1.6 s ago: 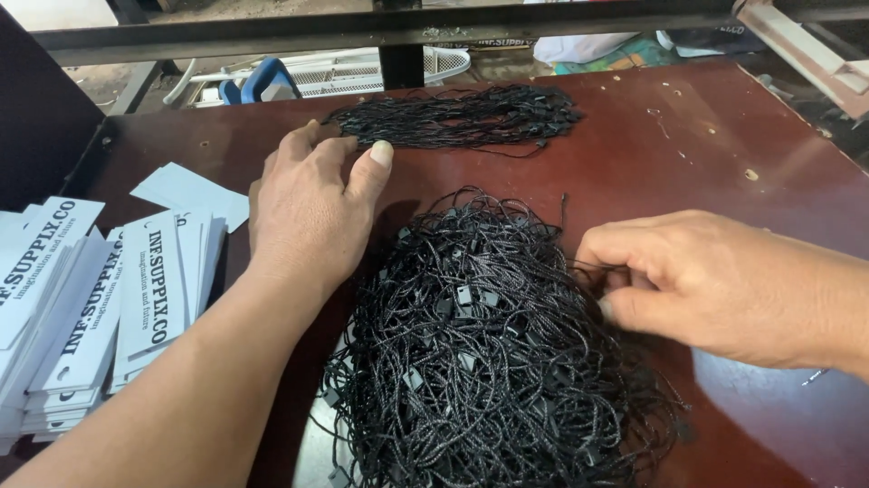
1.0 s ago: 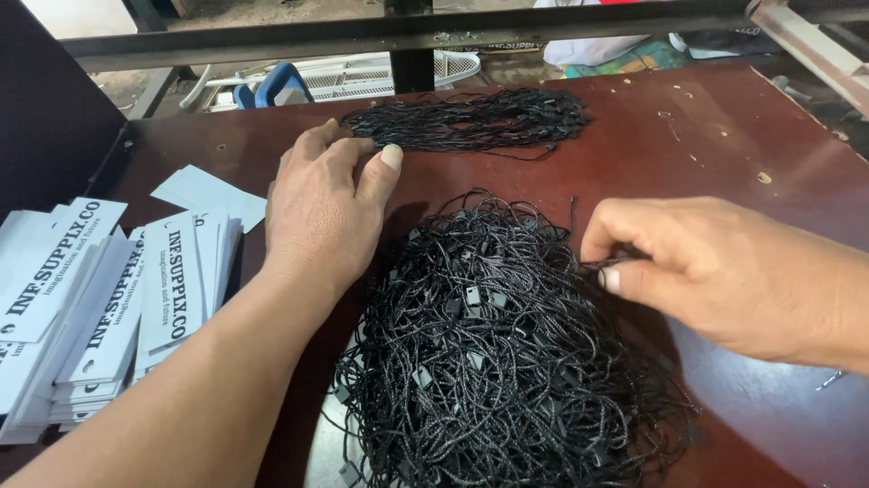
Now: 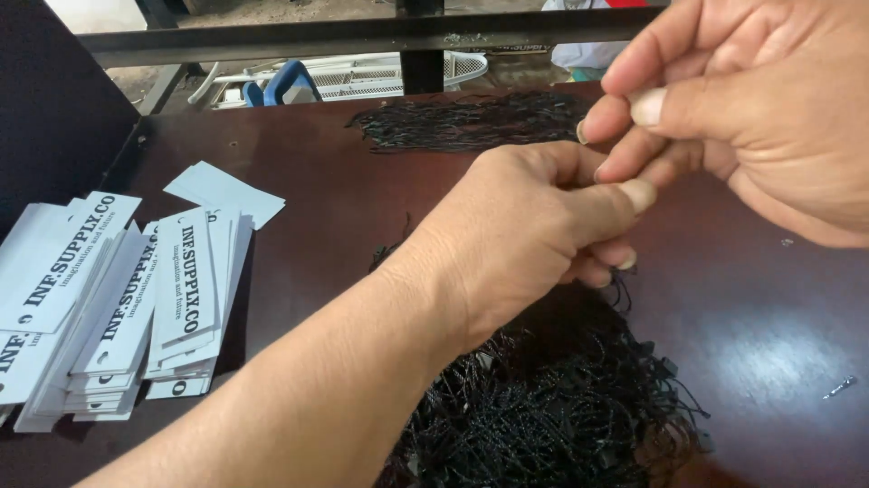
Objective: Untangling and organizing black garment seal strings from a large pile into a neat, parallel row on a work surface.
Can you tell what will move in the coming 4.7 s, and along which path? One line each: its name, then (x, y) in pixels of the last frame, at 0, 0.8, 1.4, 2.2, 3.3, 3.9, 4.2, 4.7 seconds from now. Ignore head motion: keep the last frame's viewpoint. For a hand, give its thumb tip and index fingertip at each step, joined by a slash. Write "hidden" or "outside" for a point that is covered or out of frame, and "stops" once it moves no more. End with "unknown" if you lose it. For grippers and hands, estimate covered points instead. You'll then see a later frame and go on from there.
black seal string: (627, 203) (508, 166) (501, 176) (494, 174) (484, 157) stops
left hand: (654, 189)/(656, 188) (399, 171)/(405, 183) (412, 182)/(399, 179) (444, 212)/(400, 188) (449, 191)/(445, 161) (447, 192)/(437, 177) stops
right hand: (630, 106)/(616, 90) (615, 157)/(607, 168) (601, 162)/(574, 144) (593, 199)/(584, 169) (568, 208)/(544, 178) (578, 250)/(557, 231) (601, 222)/(589, 208) (583, 263)/(584, 256)

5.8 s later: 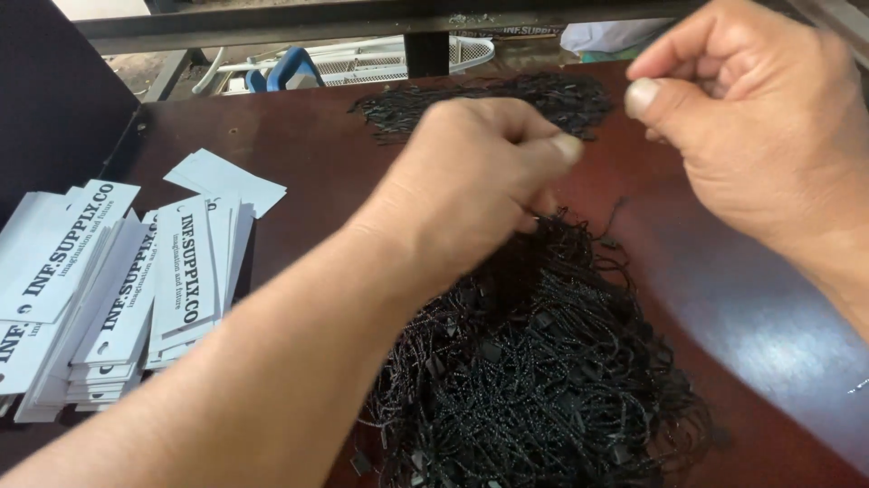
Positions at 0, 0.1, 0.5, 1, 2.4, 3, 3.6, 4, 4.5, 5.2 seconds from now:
black seal string: (587, 133) (581, 121) (508, 165) (501, 176) (487, 134) (494, 132) hidden hidden hidden hidden
black seal string: hidden hidden hidden hidden hidden (602, 243) (626, 194) (635, 167) (554, 135) (497, 183)
left hand: (578, 144)/(569, 175) (526, 125)/(516, 155) (387, 162)/(399, 174) (377, 174)/(384, 179) (430, 142)/(379, 116) (427, 151)/(396, 117) (626, 182)/(628, 181) (657, 157)/(642, 164) (455, 132)/(436, 156) (380, 184)/(374, 173)
right hand: (634, 85)/(639, 78) (662, 92)/(661, 84) (624, 157)/(623, 155) (628, 166)/(602, 166) (584, 144)/(587, 111) (624, 238)/(624, 246) (609, 118)/(589, 106) (610, 79)/(619, 78) (656, 129)/(669, 126) (623, 177)/(601, 177)

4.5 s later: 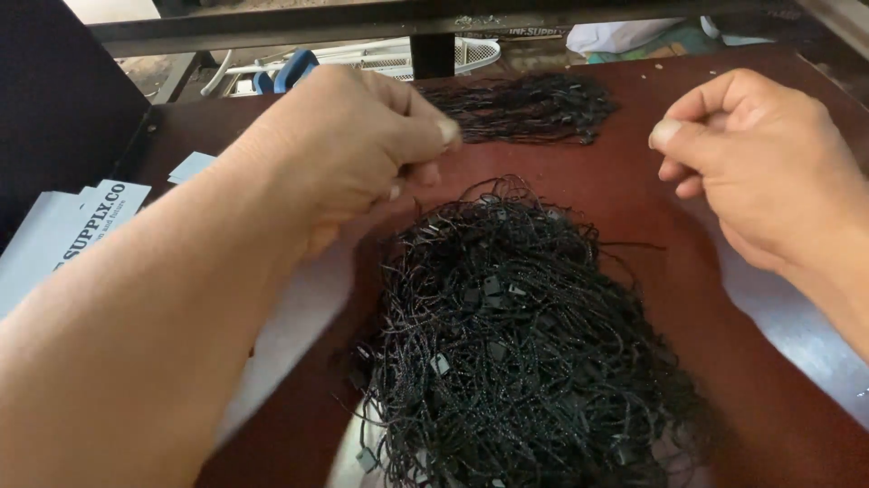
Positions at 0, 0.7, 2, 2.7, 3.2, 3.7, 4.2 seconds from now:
black seal string: (557, 138) (500, 186) (492, 139) (496, 138) hidden hidden hidden
black seal string: hidden hidden hidden hidden hidden (601, 225) (605, 169)
loose white paper tags: (190, 167) (190, 167) (190, 167) (239, 171) (224, 170) (247, 173) (242, 176)
left hand: (458, 136)/(439, 159) (384, 188)/(378, 177) (454, 161)/(385, 129) (407, 138)/(369, 113) (392, 154)/(335, 138) (422, 176)/(388, 127) (591, 110)/(551, 58)
right hand: (659, 132)/(673, 129) (626, 180)/(605, 180) (586, 170)/(590, 134) (617, 249)/(586, 221) (612, 252)/(573, 233) (624, 228)/(622, 229) (614, 105)/(612, 107)

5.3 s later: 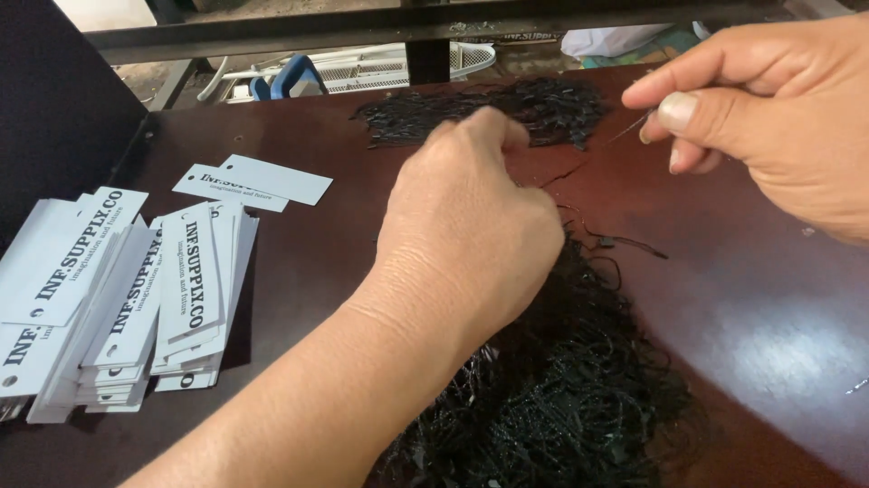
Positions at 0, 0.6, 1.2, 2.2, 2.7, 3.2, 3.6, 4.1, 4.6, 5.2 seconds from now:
black seal string: (577, 165) (605, 102) (498, 182) (490, 164) (490, 161) (487, 161) (488, 162) (482, 159) (481, 146) (482, 146)
left hand: (515, 199)/(523, 151) (551, 122)/(574, 125) (390, 169)/(401, 182) (380, 154)/(379, 167) (419, 165)/(396, 166) (426, 173)/(398, 181) (424, 177)/(390, 189) (430, 179)/(393, 170) (438, 175)/(391, 145) (371, 136)/(361, 123)
right hand: (660, 103)/(636, 97) (673, 63)/(664, 59) (588, 170)/(583, 176) (591, 150)/(597, 162) (601, 168)/(572, 158) (585, 177)/(562, 150) (583, 175)/(577, 180) (574, 180)/(565, 157) (567, 172)/(567, 146) (621, 219)/(597, 209)

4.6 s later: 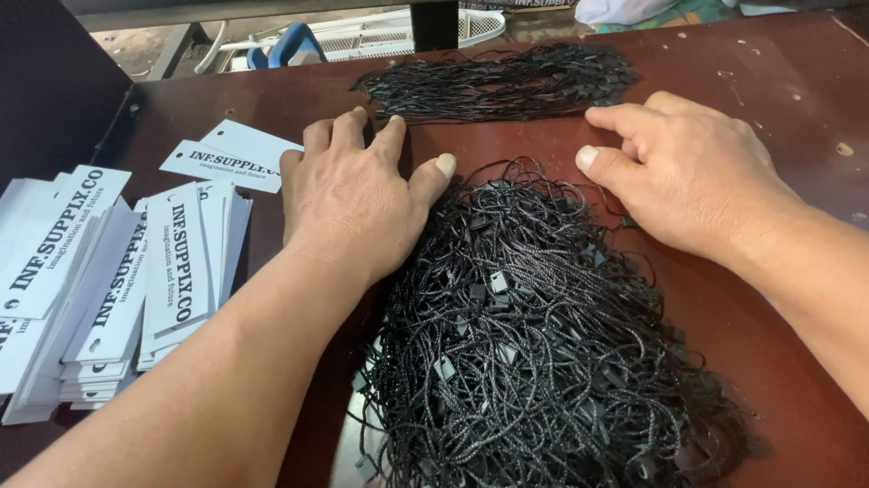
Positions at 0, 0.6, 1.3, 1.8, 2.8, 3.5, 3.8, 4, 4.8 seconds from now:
black seal string: hidden (606, 206) (637, 143) (617, 100) (505, 127) (500, 124) (500, 124) hidden hidden
loose white paper tags: (231, 155) (231, 155) (231, 155) (231, 155) (231, 155) (231, 155) (208, 150) (201, 153) (262, 171)
left hand: (448, 152)/(395, 119) (374, 107)/(362, 93) (675, 143)/(659, 132) (533, 100)/(534, 115) (392, 126)/(385, 134) (380, 147)/(376, 137) (390, 149)/(352, 150) (391, 150)/(332, 166) (263, 180)/(247, 185)
right hand: (592, 149)/(590, 120) (651, 202)/(623, 191) (631, 99)/(660, 72) (729, 64)/(732, 59) (611, 118)/(626, 128) (654, 184)/(635, 182) (626, 221)/(608, 206) (630, 215)/(617, 207) (631, 214)/(616, 208)

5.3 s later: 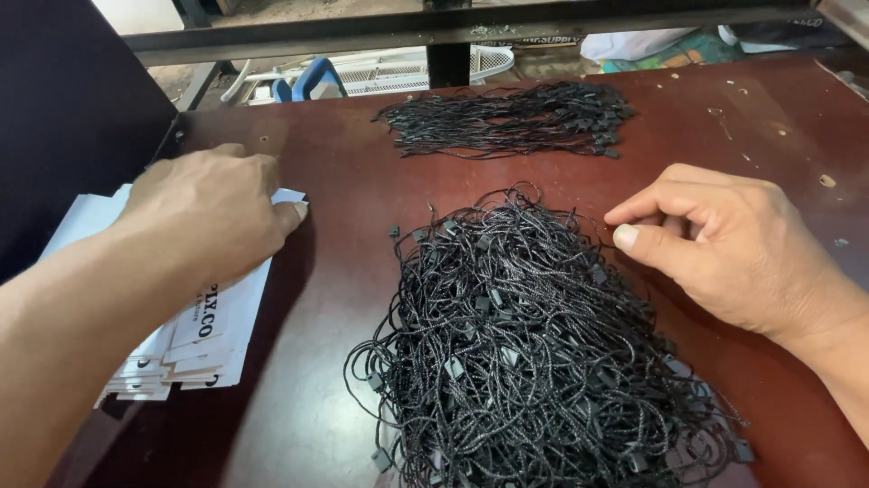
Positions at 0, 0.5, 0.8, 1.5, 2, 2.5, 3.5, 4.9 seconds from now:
black seal string: hidden hidden hidden hidden (631, 283) (630, 257) (620, 144) (510, 156)
loose white paper tags: (285, 197) (235, 199) stops
left hand: (294, 201)/(267, 188) (408, 184)/(403, 186) (444, 234)/(436, 229) (430, 215)/(428, 231) (432, 211)/(424, 228) (433, 215)/(430, 232) (635, 168)/(637, 182) (409, 159)/(403, 167)
right hand: (628, 234)/(613, 231) (624, 239)/(609, 232) (622, 264)/(604, 244) (660, 280)/(643, 277) (640, 292)/(657, 300) (673, 260)/(657, 250) (669, 85)/(671, 81) (616, 143)/(620, 151)

